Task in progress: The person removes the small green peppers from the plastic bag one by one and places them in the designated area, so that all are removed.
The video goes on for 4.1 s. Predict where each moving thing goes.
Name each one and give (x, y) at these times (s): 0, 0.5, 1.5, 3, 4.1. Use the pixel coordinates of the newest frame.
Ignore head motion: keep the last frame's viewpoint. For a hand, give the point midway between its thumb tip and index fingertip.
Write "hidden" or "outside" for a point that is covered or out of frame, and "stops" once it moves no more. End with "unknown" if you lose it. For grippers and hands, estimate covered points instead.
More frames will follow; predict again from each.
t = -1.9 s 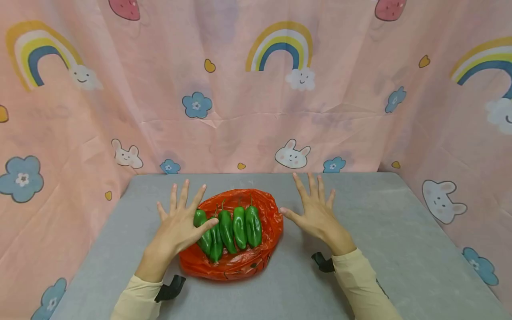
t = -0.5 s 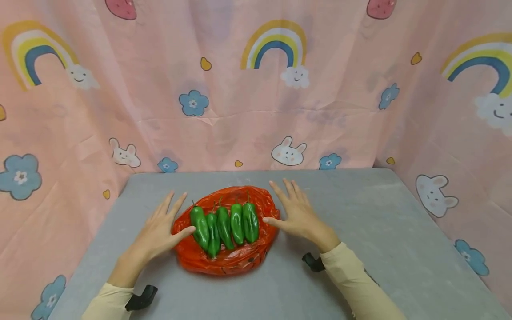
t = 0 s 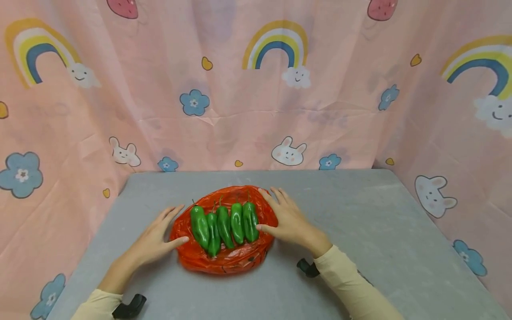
small green pepper: (250, 221) (250, 221) (250, 221) (254, 206) (299, 213)
left hand: (196, 219) (193, 226) (194, 231) stops
right hand: (265, 206) (261, 210) (254, 215) (257, 197) (302, 202)

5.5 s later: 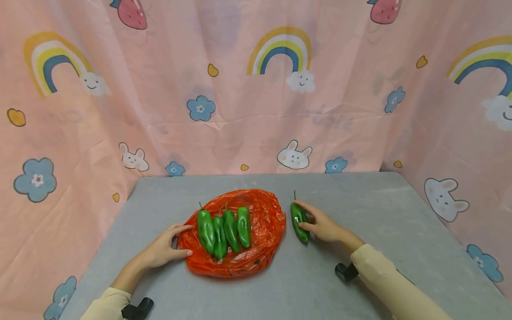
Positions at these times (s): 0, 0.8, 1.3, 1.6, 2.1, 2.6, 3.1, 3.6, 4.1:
right hand: (303, 212) (306, 204) (293, 202) (283, 205) (265, 210) (255, 215) (250, 221) (247, 224) (247, 224)

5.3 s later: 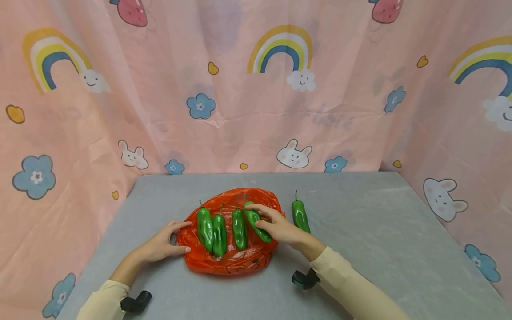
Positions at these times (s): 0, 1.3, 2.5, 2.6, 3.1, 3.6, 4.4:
small green pepper: (257, 222) (287, 217) (313, 215) (314, 215) (317, 218) stops
right hand: (257, 214) (288, 209) (314, 207) (316, 207) (318, 210) stops

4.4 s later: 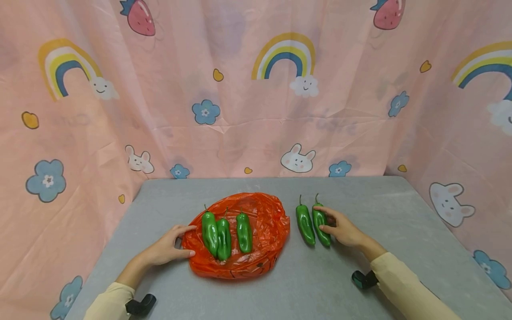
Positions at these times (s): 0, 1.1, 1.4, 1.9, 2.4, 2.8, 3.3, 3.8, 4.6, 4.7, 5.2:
right hand: (322, 216) (325, 213) (327, 209) (322, 204) (309, 205) (298, 207) (287, 211) (271, 217) (250, 225) (248, 225) (242, 229)

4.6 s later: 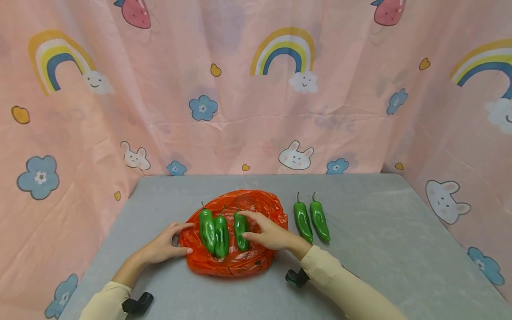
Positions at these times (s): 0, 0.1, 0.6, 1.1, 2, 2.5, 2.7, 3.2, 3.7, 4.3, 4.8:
small green pepper: (242, 230) (242, 230) (240, 230) (239, 229) (246, 227) (246, 225) (245, 226) (250, 221) (260, 217) (274, 213) (288, 213)
right hand: (247, 222) (246, 223) (239, 227) (239, 228) (246, 223) (247, 221) (247, 220) (252, 216) (259, 212) (275, 210) (290, 210)

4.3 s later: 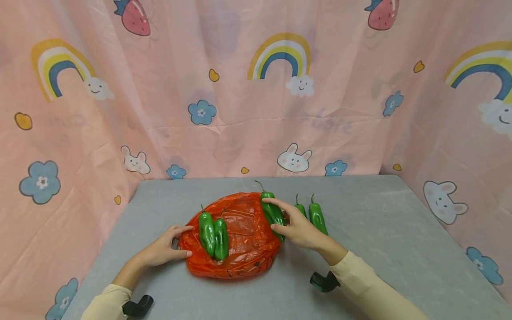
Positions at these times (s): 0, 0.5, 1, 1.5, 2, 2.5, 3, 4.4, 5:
small green pepper: (273, 215) (286, 215) (299, 213) (309, 211) (320, 211) (329, 210) (333, 213) (335, 219) (335, 220)
right hand: (274, 212) (288, 211) (300, 209) (311, 206) (323, 204) (331, 202) (335, 204) (338, 211) (339, 212)

